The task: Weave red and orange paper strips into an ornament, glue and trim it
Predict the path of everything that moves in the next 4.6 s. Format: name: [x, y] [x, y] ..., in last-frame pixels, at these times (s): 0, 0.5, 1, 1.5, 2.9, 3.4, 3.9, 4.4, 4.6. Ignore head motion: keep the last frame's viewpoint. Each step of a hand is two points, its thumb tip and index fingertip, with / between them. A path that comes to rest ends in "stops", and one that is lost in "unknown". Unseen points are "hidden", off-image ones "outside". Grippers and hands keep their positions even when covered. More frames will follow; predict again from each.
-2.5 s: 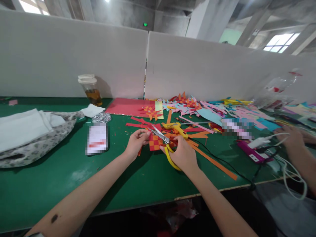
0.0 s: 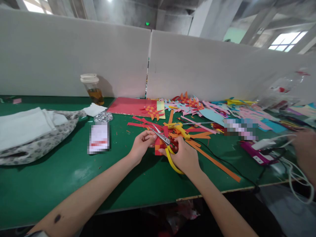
yellow and red handled scissors: [168, 145] [169, 145] [178, 141] [170, 144] [171, 144] [170, 145] [182, 140] [178, 143] [177, 144]
red and orange woven paper ornament: [159, 145] [160, 146] [155, 142] [151, 141] [154, 148] [153, 145] [152, 140] [166, 145] [158, 160]
left hand: [158, 136]/[155, 136] [159, 136]/[156, 137] [151, 131]/[148, 134] [154, 135]/[150, 131] [159, 138]/[157, 138] [156, 135]/[155, 135] [155, 135]/[151, 131] [167, 160]/[172, 149] [161, 141]/[162, 137]
right hand: [165, 148]/[175, 144] [164, 148]/[175, 146] [173, 140]/[181, 140] [167, 146]/[176, 144] [167, 145]/[177, 146] [167, 147]/[174, 143] [172, 136]/[174, 145] unknown

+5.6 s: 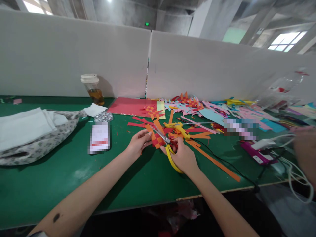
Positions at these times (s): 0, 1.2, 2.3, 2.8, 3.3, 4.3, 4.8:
red and orange woven paper ornament: [157, 140] [158, 137] [157, 139] [157, 140] [159, 140] [160, 142] [162, 147]
left hand: [153, 133]/[150, 131] [154, 135]/[152, 131] [154, 134]/[150, 133] [154, 134]/[151, 133] [156, 136]/[155, 135] [159, 138]/[156, 137] [160, 140]/[157, 140]

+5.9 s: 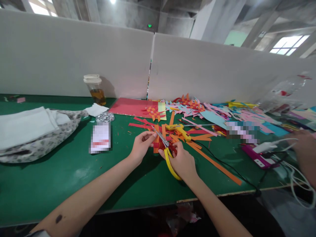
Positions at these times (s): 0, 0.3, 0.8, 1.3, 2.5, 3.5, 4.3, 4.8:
yellow and red handled scissors: [167, 149] [167, 148] [166, 148] [175, 143] [170, 147] [169, 148] [170, 150] [171, 150]
red and orange woven paper ornament: [159, 144] [159, 145] [158, 145] [157, 143] [152, 140] [152, 141] [153, 144] [153, 145]
left hand: [156, 134]/[156, 135] [156, 134]/[156, 134] [158, 135]/[158, 136] [156, 133]/[153, 136] [153, 132]/[148, 130] [156, 135]/[150, 132] [156, 140]/[148, 132] [157, 141]/[148, 133]
right hand: [164, 151]/[173, 149] [163, 151]/[172, 148] [164, 150]/[172, 150] [171, 145]/[178, 147] [166, 149]/[175, 146] [166, 151]/[175, 146] stops

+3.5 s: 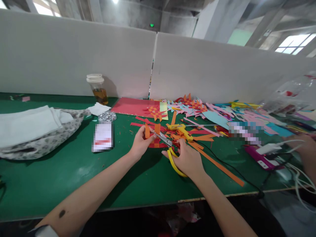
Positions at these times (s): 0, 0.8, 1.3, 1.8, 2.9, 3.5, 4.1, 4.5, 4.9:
left hand: [157, 135]/[152, 132] [157, 140]/[150, 131] [159, 141]/[149, 133] [159, 141]/[149, 133] [156, 134]/[152, 132] stops

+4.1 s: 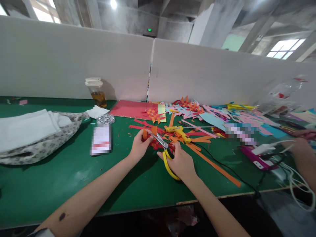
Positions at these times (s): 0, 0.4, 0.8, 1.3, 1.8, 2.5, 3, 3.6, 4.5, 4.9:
red and orange woven paper ornament: [155, 142] [154, 143] [153, 143] [154, 145] [154, 144] [155, 145] [154, 146] [154, 148] [153, 149] [154, 152]
left hand: [153, 135]/[151, 134] [154, 136]/[151, 134] [155, 136]/[152, 134] [156, 137]/[153, 135] [156, 138]/[154, 136] [156, 137]/[154, 136] [155, 135]/[154, 136] [157, 136]/[155, 137] [158, 138]/[155, 137] [161, 142]/[158, 142]
right hand: [160, 153]/[172, 148] [160, 153]/[172, 148] [161, 152]/[172, 147] [162, 151]/[171, 146] [162, 151]/[171, 147] [161, 151]/[170, 150] [163, 152]/[171, 150] [164, 153]/[174, 152] [167, 153]/[176, 155] [168, 152]/[177, 155]

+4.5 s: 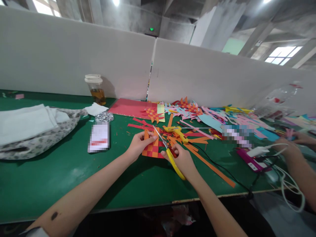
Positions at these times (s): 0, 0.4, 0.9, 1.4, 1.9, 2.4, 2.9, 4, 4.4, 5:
yellow and red handled scissors: [168, 150] [169, 151] [168, 150] [168, 150] [168, 149] [168, 150] [174, 143] [175, 143] [179, 143] [179, 142]
red and orange woven paper ornament: [151, 148] [152, 151] [152, 150] [153, 150] [152, 150] [152, 151] [153, 150] [154, 152] [156, 153] [155, 144]
left hand: [156, 137]/[154, 136] [159, 141]/[156, 141] [158, 139]/[156, 139] [158, 139]/[157, 140] [158, 138]/[157, 139] [158, 139]/[156, 140] [158, 140]/[156, 141] [160, 150]/[157, 140] [159, 151]/[157, 142] [160, 146]/[156, 140]
right hand: [165, 152]/[173, 154] [166, 152]/[175, 154] [164, 154]/[172, 149] [164, 153]/[172, 149] [165, 152]/[173, 150] [166, 152]/[174, 151] [166, 148]/[175, 146] [165, 150]/[174, 145] [166, 149]/[176, 143] [170, 140]/[175, 142]

